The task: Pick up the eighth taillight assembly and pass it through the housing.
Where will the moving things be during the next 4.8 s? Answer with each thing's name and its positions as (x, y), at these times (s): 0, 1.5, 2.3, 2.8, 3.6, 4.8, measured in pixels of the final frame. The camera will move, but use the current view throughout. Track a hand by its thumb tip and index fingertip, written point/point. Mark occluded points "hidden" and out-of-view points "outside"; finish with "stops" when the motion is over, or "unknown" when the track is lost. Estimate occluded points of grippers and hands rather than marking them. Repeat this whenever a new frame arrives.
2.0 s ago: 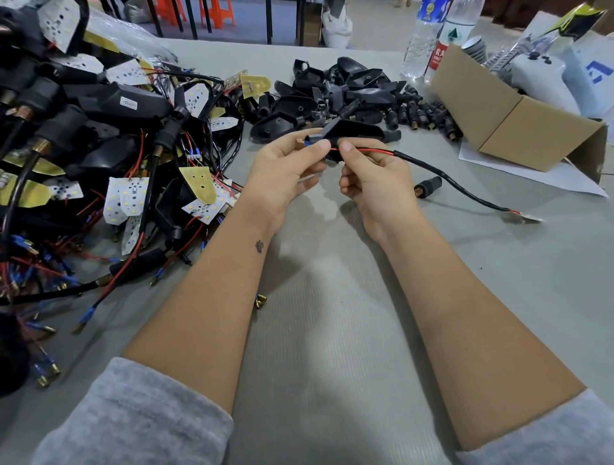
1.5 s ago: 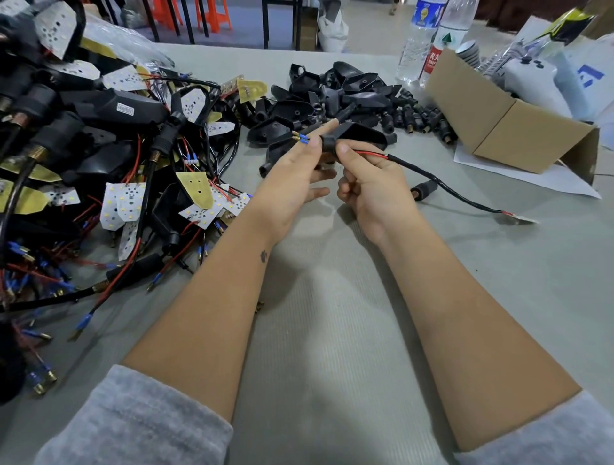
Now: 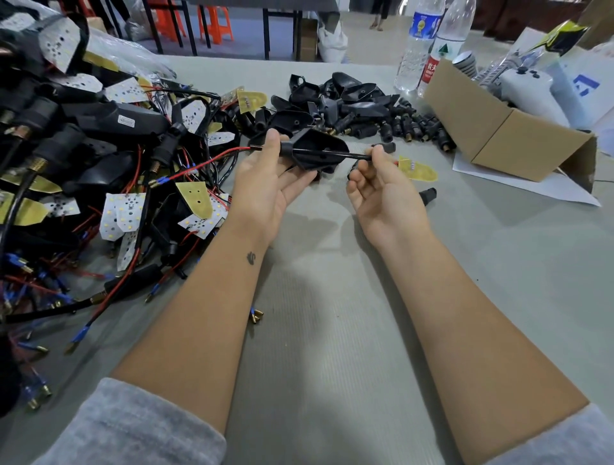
white LED board with cable: (416, 171) (337, 168) (331, 167) (317, 174) (337, 251) (361, 286)
black taillight housing: (315, 150) (322, 173) (335, 168) (324, 174) (339, 253) (360, 285)
left hand: (274, 133)/(297, 142) (287, 149)/(307, 157) (278, 144)/(306, 153) (268, 142)/(295, 153) (361, 187)/(351, 218) (242, 139)/(257, 137)
right hand: (371, 148)/(363, 154) (339, 173)/(347, 159) (333, 164)/(333, 158) (319, 168)/(328, 174) (328, 168)/(321, 175) (302, 190)/(307, 205)

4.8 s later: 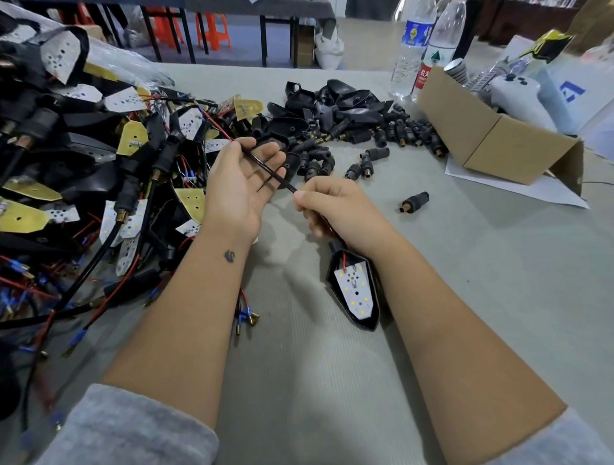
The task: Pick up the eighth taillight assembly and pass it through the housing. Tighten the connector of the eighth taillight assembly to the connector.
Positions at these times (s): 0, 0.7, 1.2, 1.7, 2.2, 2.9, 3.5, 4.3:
white LED board with cable: (356, 289) (359, 316) (367, 327) (370, 347) (368, 356) (367, 372) (367, 372) (369, 378)
black taillight housing: (354, 288) (360, 316) (367, 324) (369, 345) (367, 352) (367, 369) (367, 369) (370, 375)
black connector with brass thread: (414, 202) (377, 198) (352, 196) (347, 193) (349, 192) (351, 192) (357, 164) (321, 178)
left hand: (238, 146)/(253, 144) (255, 166)/(267, 154) (280, 162)/(293, 157) (296, 164)/(303, 168) (315, 182)/(327, 191) (309, 172)/(315, 170) (325, 178)/(318, 189) (286, 189)/(300, 177)
right hand: (297, 195)/(302, 209) (355, 180)/(348, 179) (352, 204)/(339, 189) (356, 195)/(342, 182) (328, 174)/(321, 175) (343, 180)/(334, 167) (358, 155)/(359, 149) (324, 173)/(325, 167)

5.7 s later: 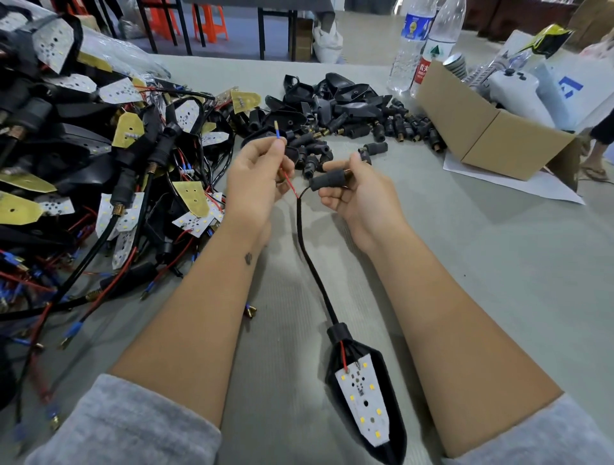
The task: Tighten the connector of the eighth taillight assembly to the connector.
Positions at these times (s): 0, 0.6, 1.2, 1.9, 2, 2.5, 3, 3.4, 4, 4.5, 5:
white LED board with cable: (365, 398) (359, 393) (363, 402) (360, 392) (360, 386) (363, 384) (360, 386) (361, 378) (360, 367) (361, 371) (360, 375)
black taillight housing: (366, 399) (360, 398) (362, 401) (363, 399) (362, 399) (367, 392) (362, 393) (362, 388) (364, 374) stops
black connector with brass thread: (330, 179) (356, 172) (350, 174) (338, 170) (338, 170) (334, 168) (335, 167) (337, 165) stops
left hand: (279, 144)/(285, 145) (317, 169)/(323, 168) (316, 178)/(327, 178) (310, 169)/(307, 168) (303, 167)/(305, 168) (299, 163)/(300, 157) (312, 172)/(320, 165) (320, 184)/(323, 169) (311, 178)/(322, 171) (313, 175)/(322, 160) (318, 172)/(322, 166)
right hand: (352, 156)/(323, 169) (382, 163)/(352, 160) (374, 154)/(345, 161) (362, 151)/(334, 159) (362, 152)/(333, 158) (357, 152)/(331, 155) (333, 166)/(335, 157) (330, 167)/(336, 158) (332, 166)/(338, 155) (336, 159)/(340, 158) (337, 153)/(342, 160)

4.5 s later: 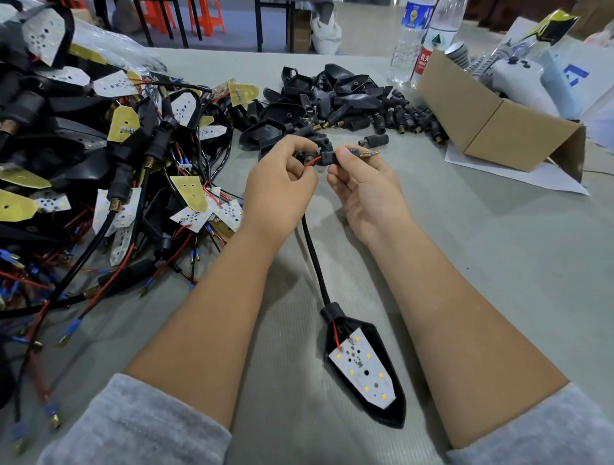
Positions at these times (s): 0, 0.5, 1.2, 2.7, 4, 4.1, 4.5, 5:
white LED board with cable: (363, 367) (362, 370) (358, 367) (356, 361) (357, 390) (357, 384) (341, 362) (334, 363)
black taillight housing: (365, 369) (364, 369) (360, 368) (355, 368) (359, 393) (357, 392) (341, 369) (333, 368)
left hand: (312, 168)/(321, 152) (318, 165)/(321, 159) (318, 162)/(314, 164) (316, 160)/(320, 167) (321, 169)/(324, 172) (329, 172)/(324, 177) (318, 181)/(323, 180) (323, 175)/(325, 179)
right hand: (335, 151)/(340, 150) (337, 145)/(342, 152) (340, 140)/(340, 155) (341, 142)/(347, 157) (336, 143)/(341, 162) (341, 142)/(344, 162) (345, 141)/(343, 157) (348, 142)/(348, 159)

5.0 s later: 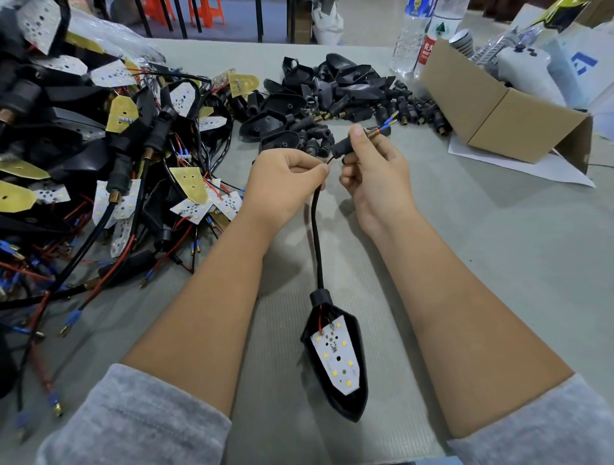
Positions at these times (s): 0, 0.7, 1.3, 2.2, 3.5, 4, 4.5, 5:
white LED board with cable: (336, 354) (332, 356) (330, 348) (308, 338) (295, 273) (295, 268) (295, 247) (296, 218)
black taillight housing: (335, 359) (333, 355) (330, 348) (309, 336) (298, 278) (298, 273) (300, 253) (303, 225)
black connector with brass thread: (347, 145) (345, 150) (354, 152) (346, 151) (350, 151) (343, 155) (345, 156) (365, 145)
left hand: (325, 165)/(327, 169) (335, 165)/(317, 157) (337, 178)/(337, 181) (333, 162)/(328, 173) (330, 172)/(336, 188) (331, 167)/(338, 184) (329, 177)/(334, 195) (331, 168)/(339, 193)
right hand: (350, 131)/(351, 149) (350, 131)/(343, 147) (359, 131)/(351, 146) (344, 138)/(336, 141) (351, 132)/(344, 144) (338, 141)/(336, 149) (341, 142)/(345, 152) (375, 126)/(371, 138)

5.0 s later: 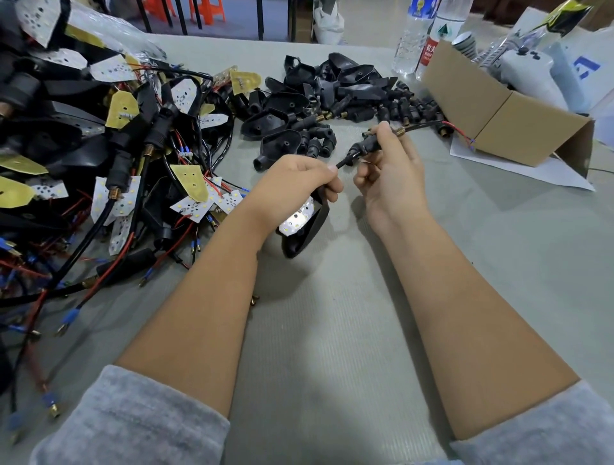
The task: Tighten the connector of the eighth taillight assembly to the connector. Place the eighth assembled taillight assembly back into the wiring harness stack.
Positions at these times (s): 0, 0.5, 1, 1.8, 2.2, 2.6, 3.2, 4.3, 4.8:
white LED board with cable: (297, 218) (311, 193) (321, 174) (315, 164) (318, 162) (309, 153) (315, 155) (289, 130) (280, 133)
black taillight housing: (304, 225) (311, 204) (318, 188) (312, 171) (315, 170) (308, 160) (310, 156) (282, 133) (276, 133)
black connector with brass thread: (367, 146) (359, 146) (377, 140) (381, 140) (389, 143) (371, 132) (377, 132) (350, 140) (343, 140)
left hand: (334, 168)/(341, 193) (323, 152)/(338, 167) (320, 143)/(342, 153) (321, 140)/(310, 148) (312, 148)/(310, 158) (299, 138)/(304, 147) (306, 139)/(294, 151) (274, 124)/(276, 128) (261, 127)/(273, 129)
right hand: (378, 127)/(374, 139) (361, 129)/(358, 138) (388, 123)/(378, 125) (349, 149)/(375, 132) (356, 149)/(382, 135) (320, 158)/(372, 118) (327, 157)/(365, 122) (382, 140)/(378, 150) (380, 144)/(379, 145)

